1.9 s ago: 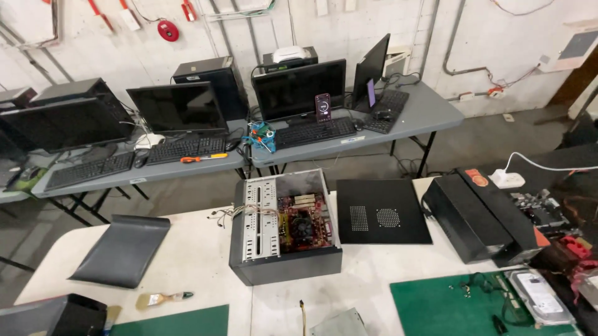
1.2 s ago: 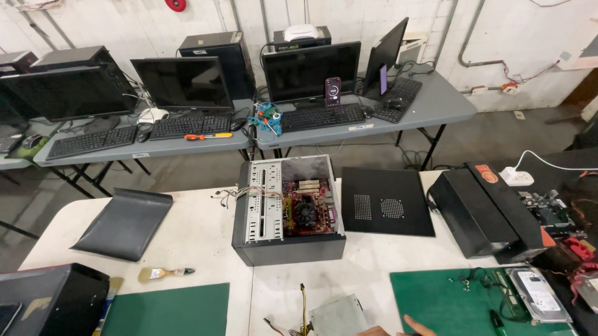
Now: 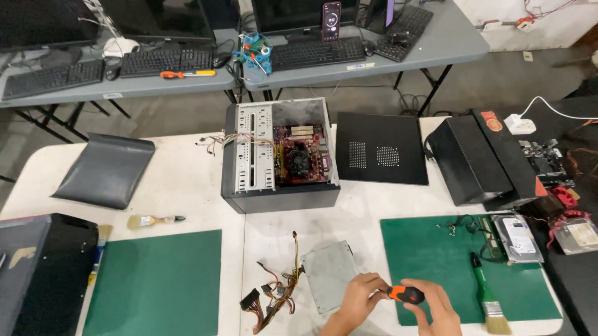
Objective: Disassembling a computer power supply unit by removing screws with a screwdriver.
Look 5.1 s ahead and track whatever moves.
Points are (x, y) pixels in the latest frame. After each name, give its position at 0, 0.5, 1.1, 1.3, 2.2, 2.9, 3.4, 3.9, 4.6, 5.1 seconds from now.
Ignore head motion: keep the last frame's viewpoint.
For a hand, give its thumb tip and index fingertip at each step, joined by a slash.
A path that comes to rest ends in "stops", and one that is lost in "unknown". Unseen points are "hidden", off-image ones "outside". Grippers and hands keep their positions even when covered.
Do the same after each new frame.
orange and black screwdriver: (400, 293) (392, 289) (394, 291) (406, 304) outside (476, 332) (359, 313) (358, 309) (368, 300) (363, 300)
left hand: (392, 294)/(387, 292) (379, 286)/(383, 286) (372, 295)/(370, 292) (371, 294)/(366, 293) (406, 285)/(410, 282) (341, 309)/(331, 297) (325, 313)/(313, 298) stops
right hand: (411, 303)/(403, 282) (389, 298)/(396, 275) (399, 300)/(408, 286) (425, 320)/(417, 310) outside outside (380, 309)/(376, 312) (380, 299)/(376, 306) (396, 281)/(391, 291) (391, 281)/(384, 291)

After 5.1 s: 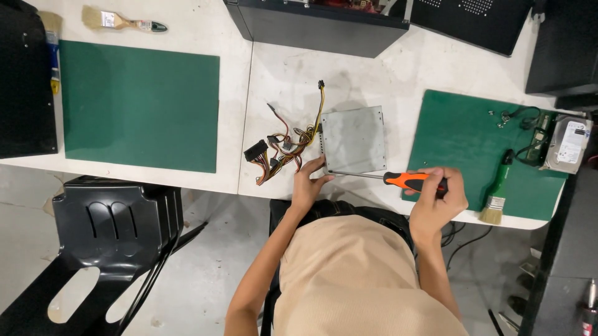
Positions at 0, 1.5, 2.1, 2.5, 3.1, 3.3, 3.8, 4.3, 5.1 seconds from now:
orange and black screwdriver: (394, 178) (348, 189) (337, 186) (355, 182) (355, 187) (347, 187) (330, 199) (346, 171) (358, 179)
grey power supply unit with cables: (354, 140) (352, 142) (351, 143) (343, 133) (338, 128) (337, 127) (348, 130) (358, 137) (361, 134)
left hand: (334, 176)/(324, 156) (333, 177)/(322, 157) (332, 178)/(322, 158) (332, 176)/(321, 159) (329, 178)/(316, 154) (348, 189)/(311, 134) (338, 171)/(337, 130) (335, 181)/(344, 141) (348, 174)/(348, 170)
right hand: (442, 167)/(425, 174) (341, 182)/(352, 189) (333, 192)/(351, 195) (358, 187)/(363, 186) (407, 172)/(373, 211) (393, 172)/(355, 208) (312, 242)/(343, 244) (384, 179)/(356, 182) (382, 200)/(365, 193)

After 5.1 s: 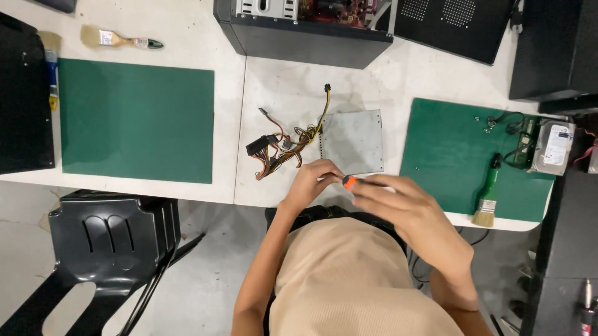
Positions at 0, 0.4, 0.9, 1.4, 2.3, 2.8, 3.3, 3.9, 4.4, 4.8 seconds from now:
orange and black screwdriver: (351, 183) (353, 179) (350, 182) (354, 175) (350, 179) (359, 175) (375, 169) (373, 180) (400, 188) (388, 184)
left hand: (342, 179)/(342, 176) (348, 177)/(351, 176) (343, 179)/(344, 177) (346, 176)/(346, 173) (342, 178)/(339, 172) (332, 175)/(329, 172) (324, 167)/(323, 160) (328, 173)/(324, 170) stops
right hand: (374, 202)/(358, 196) (382, 192)/(361, 191) (360, 198)/(355, 176) (369, 187)/(364, 176) (351, 200)/(355, 171) (360, 187)/(365, 159) (380, 180)/(392, 158) (377, 195)/(377, 172) (419, 207)/(410, 188) (396, 200)/(393, 179)

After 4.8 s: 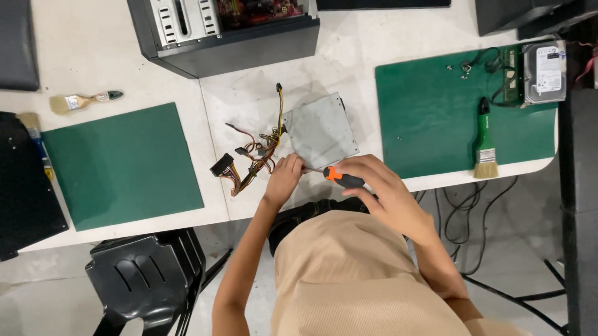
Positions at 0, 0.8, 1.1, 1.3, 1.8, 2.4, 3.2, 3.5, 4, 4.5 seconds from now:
orange and black screwdriver: (334, 174) (451, 153) (433, 158) (439, 163) (435, 166) (433, 155) (309, 104) (302, 102) (305, 110) (301, 112)
left hand: (307, 170)/(300, 167) (398, 143)/(395, 141) (394, 134)/(393, 133) (394, 135)/(395, 134) (394, 138)/(404, 138) (328, 134)/(337, 120) (308, 136)/(276, 116) stops
right hand: (348, 187)/(334, 168) (435, 178)/(445, 161) (422, 169)/(430, 168) (428, 171)/(434, 171) (425, 174)/(431, 174) (421, 168)/(434, 164) (310, 90)/(328, 83) (305, 86)/(321, 79) (309, 96)/(325, 93) (303, 97)/(320, 96)

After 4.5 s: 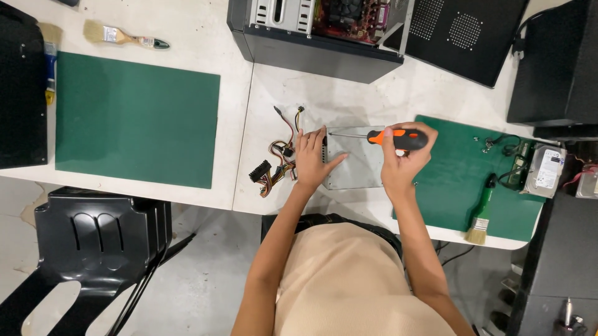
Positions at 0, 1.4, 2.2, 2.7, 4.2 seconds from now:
orange and black screwdriver: (379, 137) (358, 129) (358, 140) (367, 132) (356, 131)
grey power supply unit with cables: (356, 158) (356, 159) (357, 161) (357, 161) (367, 171)
left hand: (347, 155)/(324, 128) (346, 155)/(326, 126) (345, 156)/(328, 125) (345, 156)/(327, 125) (367, 140)/(360, 122)
right hand: (387, 125)/(405, 130) (343, 151)/(349, 138) (384, 144)/(356, 145) (380, 128)/(366, 111) (361, 133)/(369, 127)

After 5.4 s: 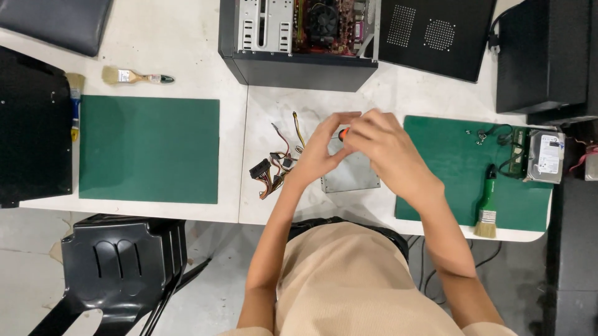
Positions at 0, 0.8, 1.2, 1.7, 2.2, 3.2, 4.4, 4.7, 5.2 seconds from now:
orange and black screwdriver: (344, 135) (339, 129) (341, 130) (351, 134) (353, 135) (421, 168) (398, 191) stops
small silver screw: hidden hidden hidden hidden hidden (313, 156) (383, 191) (426, 183) (420, 184)
left hand: (359, 147)/(360, 123) (346, 141)/(337, 128) (345, 140)/(338, 120) (328, 144)/(323, 140) (321, 145)/(320, 139) (314, 164)/(313, 162) (364, 205)/(371, 200) (350, 201)/(357, 194) (322, 184)/(326, 181)
right hand: (364, 144)/(355, 150) (339, 136)/(336, 124) (338, 139)/(340, 123) (350, 133)/(363, 116) (353, 135)/(357, 127) (421, 182)/(426, 182) (380, 192)/(384, 186) (425, 183)/(435, 177) (421, 185)/(428, 182)

